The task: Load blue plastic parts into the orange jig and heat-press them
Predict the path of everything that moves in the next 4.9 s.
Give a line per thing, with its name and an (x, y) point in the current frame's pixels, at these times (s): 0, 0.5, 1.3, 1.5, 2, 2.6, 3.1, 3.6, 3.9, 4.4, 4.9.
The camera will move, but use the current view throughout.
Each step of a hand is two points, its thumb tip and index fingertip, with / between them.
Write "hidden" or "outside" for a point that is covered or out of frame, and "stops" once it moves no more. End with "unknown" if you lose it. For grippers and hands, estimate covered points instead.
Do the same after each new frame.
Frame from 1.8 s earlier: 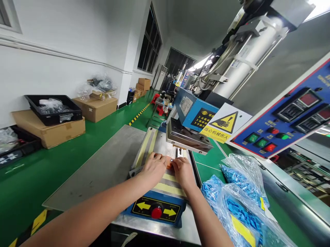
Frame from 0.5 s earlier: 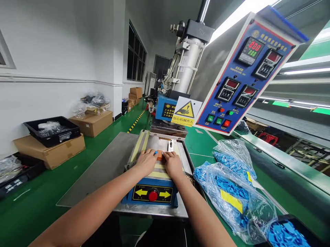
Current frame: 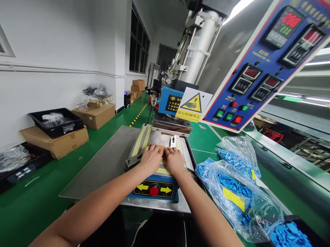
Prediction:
left hand: (162, 158)/(163, 153) (149, 178)/(154, 174) (173, 202)/(178, 202) (176, 202)/(181, 201) (190, 180)/(193, 180) (191, 176)/(194, 175) (192, 169)/(194, 171) (185, 170)/(187, 171) (162, 162)/(163, 164) (150, 152)/(151, 152) (153, 146)/(155, 147)
right hand: (167, 157)/(164, 150) (196, 163)/(191, 156) (190, 180)/(187, 179) (190, 180)/(188, 179) (195, 177)/(192, 176) (195, 172)/(195, 172) (197, 168)/(196, 167) (192, 169)/(191, 169) (180, 157)/(179, 158) (169, 147)/(166, 148) (170, 149)/(163, 149)

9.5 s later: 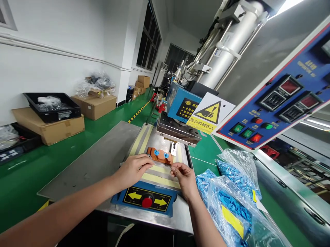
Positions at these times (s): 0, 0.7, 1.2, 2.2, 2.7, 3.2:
left hand: (151, 164)/(154, 167) (155, 151)/(157, 154) unknown
right hand: (171, 167)/(171, 167) (168, 155)/(163, 156) (171, 156)/(166, 154) stops

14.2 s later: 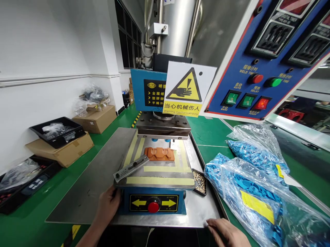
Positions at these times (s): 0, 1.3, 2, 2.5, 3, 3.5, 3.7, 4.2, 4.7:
small blue plastic part: (155, 139) (155, 139) (156, 137) (155, 137) (155, 137) (168, 164) (185, 191) hidden hidden
small blue plastic part: (168, 140) (168, 140) (169, 138) (168, 138) (168, 152) (173, 171) (188, 200) hidden hidden
left hand: (121, 187)/(124, 191) (130, 158)/(137, 157) (154, 136)/(155, 134) (153, 137)/(154, 135) (153, 137)/(154, 136) (170, 158)/(171, 161) (194, 189)/(186, 197) outside outside

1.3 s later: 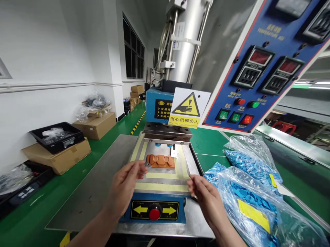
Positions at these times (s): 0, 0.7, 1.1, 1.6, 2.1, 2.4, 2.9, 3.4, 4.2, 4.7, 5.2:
small blue plastic part: (158, 144) (159, 145) (158, 144) (158, 144) (170, 170) (186, 196) hidden hidden hidden hidden hidden
small blue plastic part: (170, 145) (171, 146) (170, 146) (169, 159) (174, 177) (188, 205) hidden hidden hidden hidden hidden
left hand: (137, 163)/(142, 162) (157, 144)/(158, 142) (156, 144)/(157, 143) (157, 144)/(158, 143) (172, 164)/(173, 167) (194, 194)/(187, 202) outside outside outside outside outside
right hand: (195, 178)/(190, 176) (172, 143)/(171, 143) (171, 144)/(172, 143) (170, 153)/(167, 152) (178, 165)/(171, 169) (190, 184)/(179, 192) outside outside unknown

